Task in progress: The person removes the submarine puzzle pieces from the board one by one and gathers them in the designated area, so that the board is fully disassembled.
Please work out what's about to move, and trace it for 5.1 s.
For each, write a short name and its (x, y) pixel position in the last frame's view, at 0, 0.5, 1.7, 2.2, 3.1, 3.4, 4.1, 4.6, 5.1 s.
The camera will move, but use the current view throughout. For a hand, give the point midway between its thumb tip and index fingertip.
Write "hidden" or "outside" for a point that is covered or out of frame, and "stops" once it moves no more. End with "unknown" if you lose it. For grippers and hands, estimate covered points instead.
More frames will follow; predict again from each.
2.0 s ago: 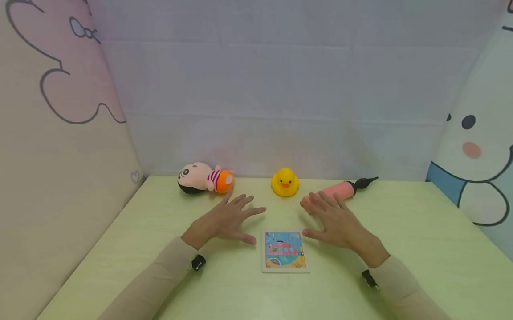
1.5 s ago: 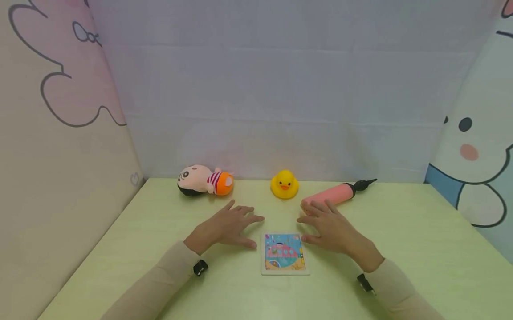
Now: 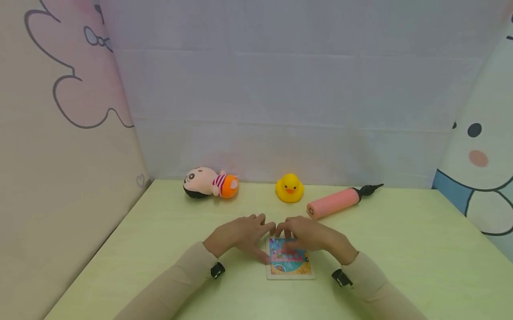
blue puzzle piece with purple spot: (275, 243) (275, 243) (275, 242) (275, 241) (276, 240) (276, 240) (277, 240) (290, 244) (311, 240)
right hand: (278, 244) (276, 247) (275, 246) (275, 244) (275, 243) (276, 237) (276, 238) (292, 241) (310, 236)

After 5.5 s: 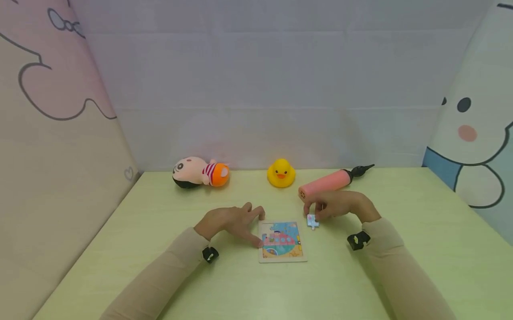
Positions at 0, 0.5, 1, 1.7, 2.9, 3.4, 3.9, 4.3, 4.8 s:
right hand: (311, 218) (308, 217) (308, 213) (298, 212) (275, 233) stops

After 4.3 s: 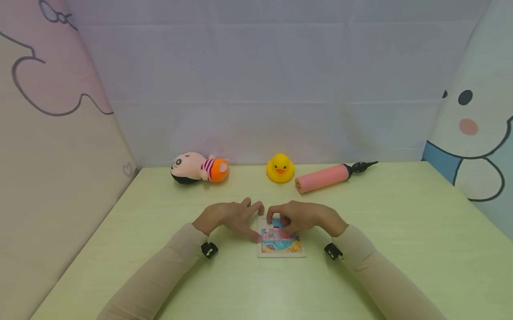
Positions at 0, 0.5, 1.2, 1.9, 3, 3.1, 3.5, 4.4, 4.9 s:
blue puzzle edge piece: (277, 222) (277, 222) (278, 222) (280, 220) (282, 216) (284, 216) (287, 216) (307, 212) (320, 214)
right hand: (275, 229) (275, 230) (275, 229) (275, 226) (283, 216) (284, 216) (288, 215) (305, 207) (318, 209)

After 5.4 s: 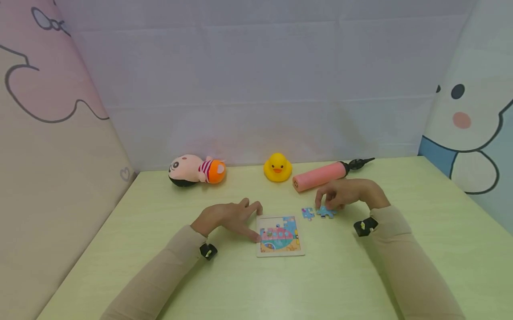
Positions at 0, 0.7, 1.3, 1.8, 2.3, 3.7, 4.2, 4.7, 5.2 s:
right hand: (322, 209) (322, 208) (323, 207) (322, 207) (318, 207) (299, 213) (290, 218) (284, 226) (284, 227)

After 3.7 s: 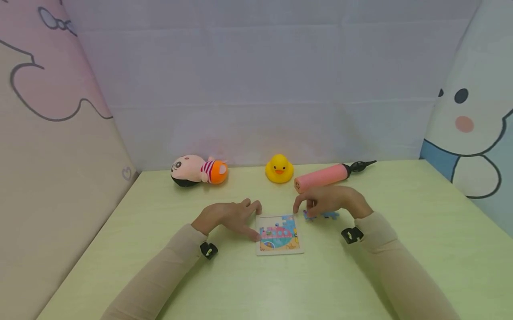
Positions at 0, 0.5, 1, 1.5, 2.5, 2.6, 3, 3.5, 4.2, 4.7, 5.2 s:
right hand: (301, 215) (292, 220) (286, 227) (286, 228) (287, 228) (286, 227) (286, 227) (286, 227) (286, 228) (285, 228) (284, 224)

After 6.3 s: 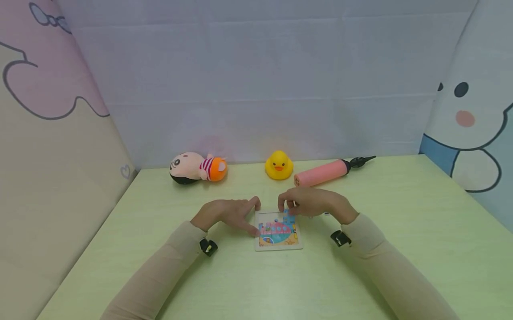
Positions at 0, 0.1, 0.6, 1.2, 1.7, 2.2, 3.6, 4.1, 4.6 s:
blue puzzle corner piece: (289, 215) (289, 215) (292, 216) (298, 214) (304, 213) (310, 209) (332, 207) (342, 209) (348, 210)
right hand: (284, 214) (284, 214) (288, 214) (294, 211) (298, 208) (304, 204) (327, 201) (336, 203) (341, 205)

